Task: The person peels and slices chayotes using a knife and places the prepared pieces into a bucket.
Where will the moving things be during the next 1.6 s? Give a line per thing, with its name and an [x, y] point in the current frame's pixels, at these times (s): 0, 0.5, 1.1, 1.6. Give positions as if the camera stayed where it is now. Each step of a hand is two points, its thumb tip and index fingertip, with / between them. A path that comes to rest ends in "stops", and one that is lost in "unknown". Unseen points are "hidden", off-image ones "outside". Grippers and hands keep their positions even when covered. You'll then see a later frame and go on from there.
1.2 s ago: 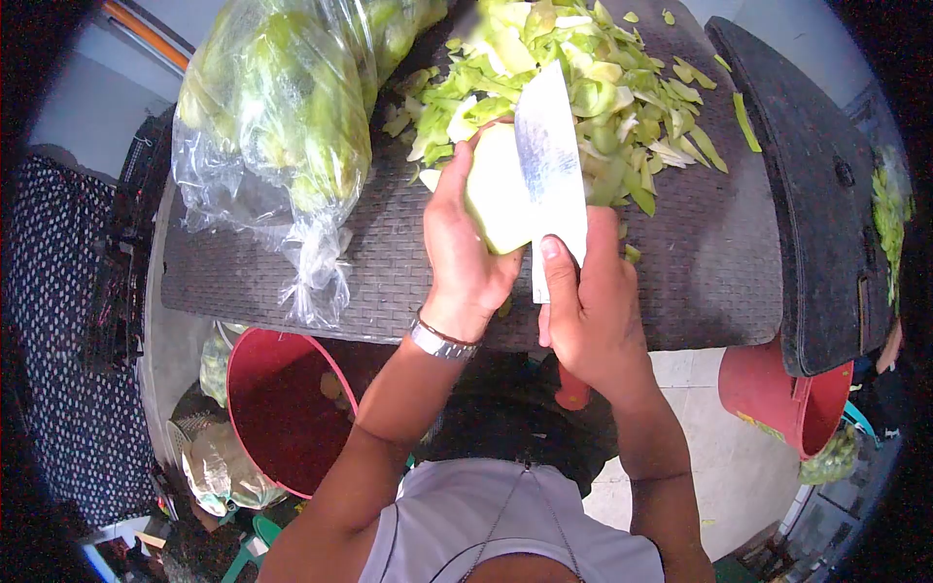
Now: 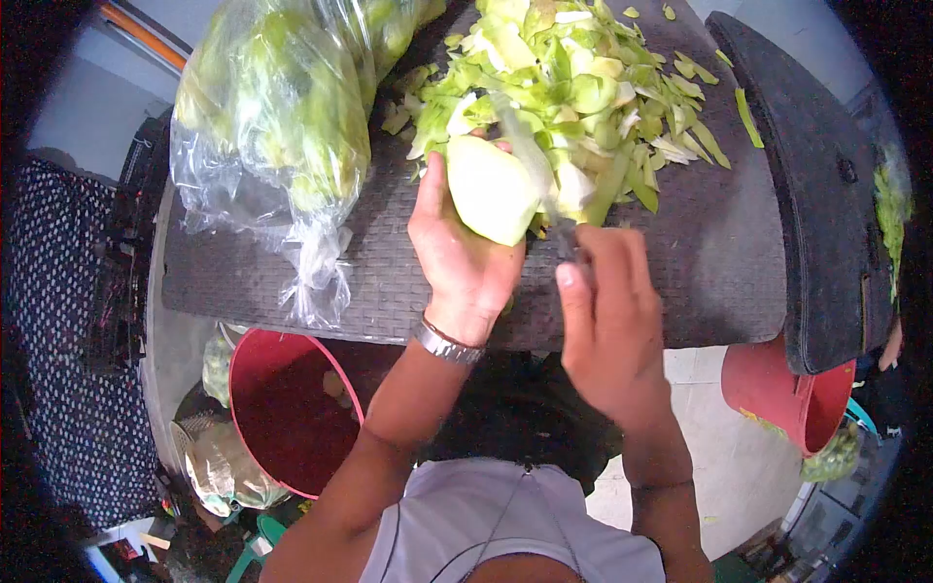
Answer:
peeled chayote piece: [493, 189] [503, 187] [512, 190] [515, 195]
large knife with orange handle: [551, 204] [488, 242] [476, 236] [478, 232]
left hand: [428, 161]/[476, 139] [415, 172]/[475, 140] [427, 168]/[484, 143] [429, 188]/[477, 151]
right hand: [571, 273]/[573, 223] [515, 312]/[534, 251] [515, 299]/[542, 261] [514, 292]/[545, 270]

